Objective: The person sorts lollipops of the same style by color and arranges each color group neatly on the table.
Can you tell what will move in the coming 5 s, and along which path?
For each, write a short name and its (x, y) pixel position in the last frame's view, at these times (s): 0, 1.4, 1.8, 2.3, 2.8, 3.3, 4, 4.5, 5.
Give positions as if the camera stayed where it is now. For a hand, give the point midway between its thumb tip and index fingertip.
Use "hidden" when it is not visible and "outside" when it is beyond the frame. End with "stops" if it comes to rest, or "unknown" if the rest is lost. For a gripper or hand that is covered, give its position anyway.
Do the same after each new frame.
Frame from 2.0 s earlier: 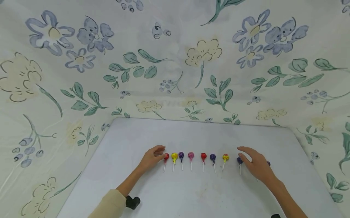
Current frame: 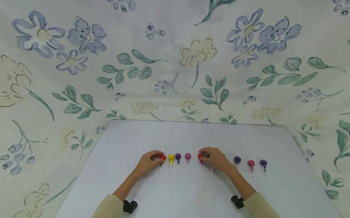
red lollipop: (163, 159) (155, 150) (155, 145) stops
red lollipop: (200, 157) (200, 156) (200, 156) (200, 156) (200, 156) (200, 156) (200, 156) (200, 154) (194, 142)
left hand: (156, 156) (148, 147) (147, 143) stops
right hand: (190, 155) (190, 154) (190, 154) (190, 154) (190, 154) (190, 154) (190, 154) (190, 153) (184, 140)

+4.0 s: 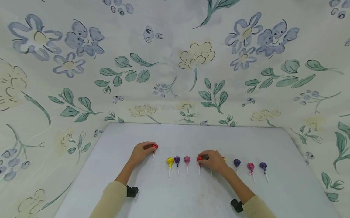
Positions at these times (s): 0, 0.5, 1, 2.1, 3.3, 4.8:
red lollipop: (200, 159) (200, 157) (193, 145) (169, 143) (161, 147) (160, 148)
right hand: (189, 158) (190, 156) (184, 143) (161, 141) (154, 145) (153, 146)

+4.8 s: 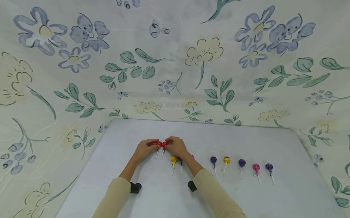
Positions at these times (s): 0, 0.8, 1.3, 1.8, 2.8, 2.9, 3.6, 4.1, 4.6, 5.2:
yellow lollipop: (174, 160) (174, 160) (174, 160) (174, 160) (174, 160) (174, 160) (175, 160) (175, 161) (174, 161) (159, 161)
left hand: (151, 142) (151, 141) (148, 141) (151, 146) (167, 157) (166, 157) (167, 158) (166, 158) (166, 158) (152, 158)
right hand: (157, 143) (159, 142) (168, 140) (177, 141) (201, 146) (204, 147) (216, 154) (216, 156) stops

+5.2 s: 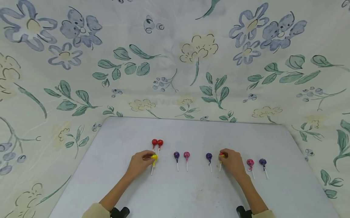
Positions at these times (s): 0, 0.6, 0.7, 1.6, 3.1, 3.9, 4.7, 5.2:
yellow lollipop with red label: (221, 156) (222, 156) (222, 156) (203, 148) (157, 159) stops
right hand: (210, 154) (210, 154) (210, 154) (192, 145) (149, 157) (148, 156) (148, 156) (149, 152)

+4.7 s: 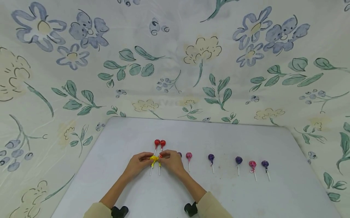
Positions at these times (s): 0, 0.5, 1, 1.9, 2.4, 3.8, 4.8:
purple lollipop: (179, 155) (179, 155) (179, 155) (179, 155) (179, 155) (179, 157) (150, 175)
left hand: (146, 156) (145, 156) (143, 153) (164, 151) (171, 152) (171, 155) (144, 171)
right hand: (150, 156) (152, 152) (160, 146) (190, 144) (199, 149) (202, 155) (202, 155)

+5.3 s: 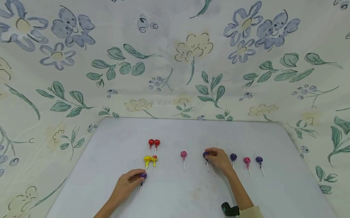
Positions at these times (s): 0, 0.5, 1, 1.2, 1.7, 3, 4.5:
purple lollipop: (206, 156) (200, 154) (183, 158) (175, 164) (159, 175) (151, 177) (151, 177)
right hand: (196, 153) (191, 151) (174, 156) (165, 162) (150, 172) (142, 174) (150, 164)

